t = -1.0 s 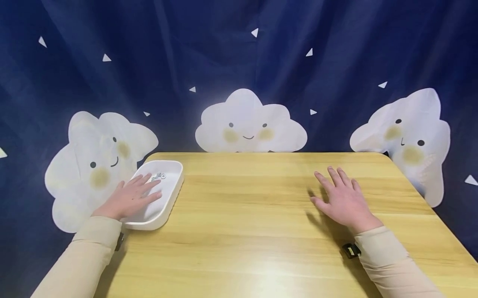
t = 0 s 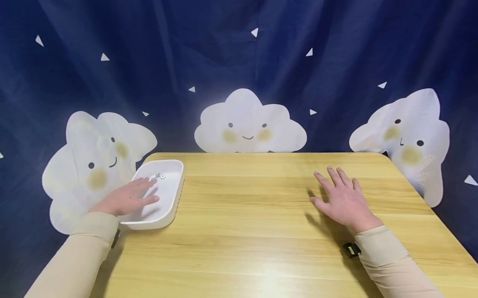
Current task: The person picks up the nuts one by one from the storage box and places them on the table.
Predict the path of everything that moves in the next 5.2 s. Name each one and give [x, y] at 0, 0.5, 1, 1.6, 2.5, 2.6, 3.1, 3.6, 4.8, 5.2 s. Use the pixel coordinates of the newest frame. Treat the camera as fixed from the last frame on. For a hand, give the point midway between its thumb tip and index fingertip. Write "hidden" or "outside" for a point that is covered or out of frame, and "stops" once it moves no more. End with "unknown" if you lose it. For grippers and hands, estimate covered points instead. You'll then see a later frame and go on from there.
white plastic storage box: [153, 195] [163, 195] [179, 196] [202, 204] [231, 208] [236, 209] [253, 211] [263, 210] stops
left hand: [153, 190] [160, 195] [172, 205] [188, 224] [204, 243] [208, 244] [225, 244] [237, 245] stops

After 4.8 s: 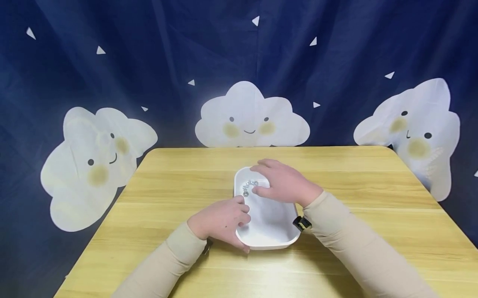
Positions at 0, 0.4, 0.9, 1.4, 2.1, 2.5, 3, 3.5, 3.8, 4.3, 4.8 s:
small metal nut: [246, 195] [246, 195] [246, 195] [250, 195] [253, 197] [254, 191] [265, 184] [290, 178] [299, 178] [304, 185] [302, 192]
right hand: [251, 180] [243, 187] [244, 197] [249, 200] [254, 203] [255, 196] [264, 185] [291, 179] [298, 179] [302, 186] [303, 191]

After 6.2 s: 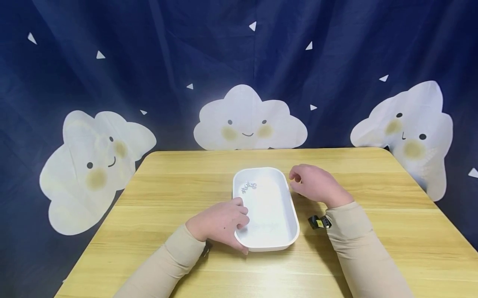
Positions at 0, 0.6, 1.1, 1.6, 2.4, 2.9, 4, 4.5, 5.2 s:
small metal nut: [255, 186] [255, 186] [255, 186] [255, 186] [255, 187] [256, 188] [259, 194] [259, 193] [267, 189]
right hand: [292, 182] [276, 181] [263, 183] [255, 188] [257, 191] [258, 193] [263, 198] [262, 198] [269, 192]

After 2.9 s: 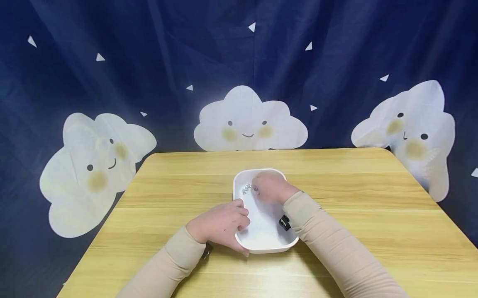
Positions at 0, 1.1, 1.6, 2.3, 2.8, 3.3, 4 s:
small metal nut: [256, 189] [259, 195] [260, 194] [267, 191] [286, 184] [305, 183] [306, 191]
right hand: [258, 194] [263, 200] [262, 200] [269, 194] [287, 186] [304, 184] [307, 192]

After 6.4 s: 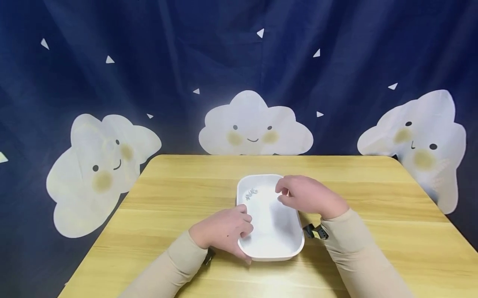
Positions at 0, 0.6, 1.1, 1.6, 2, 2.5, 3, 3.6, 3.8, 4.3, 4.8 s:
small metal nut: [255, 191] [255, 191] [255, 191] [255, 191] [255, 191] [256, 193] [260, 198] [262, 203] [263, 203] [264, 200] [270, 195]
right hand: [279, 197] [262, 197] [258, 197] [256, 195] [254, 197] [255, 198] [260, 201] [264, 206] [264, 208] [265, 204] [271, 197]

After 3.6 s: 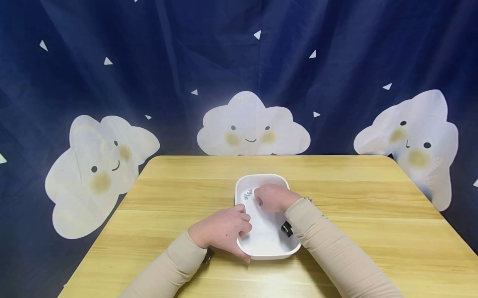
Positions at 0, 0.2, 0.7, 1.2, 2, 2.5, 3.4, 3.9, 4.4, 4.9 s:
small metal nut: [260, 202] [261, 202] [262, 199] [268, 194] [293, 184] [299, 188] [298, 198] [299, 199] hidden hidden
right hand: [262, 205] [263, 208] [263, 203] [269, 196] [292, 187] [299, 192] [298, 199] [298, 191] [289, 191] [269, 189]

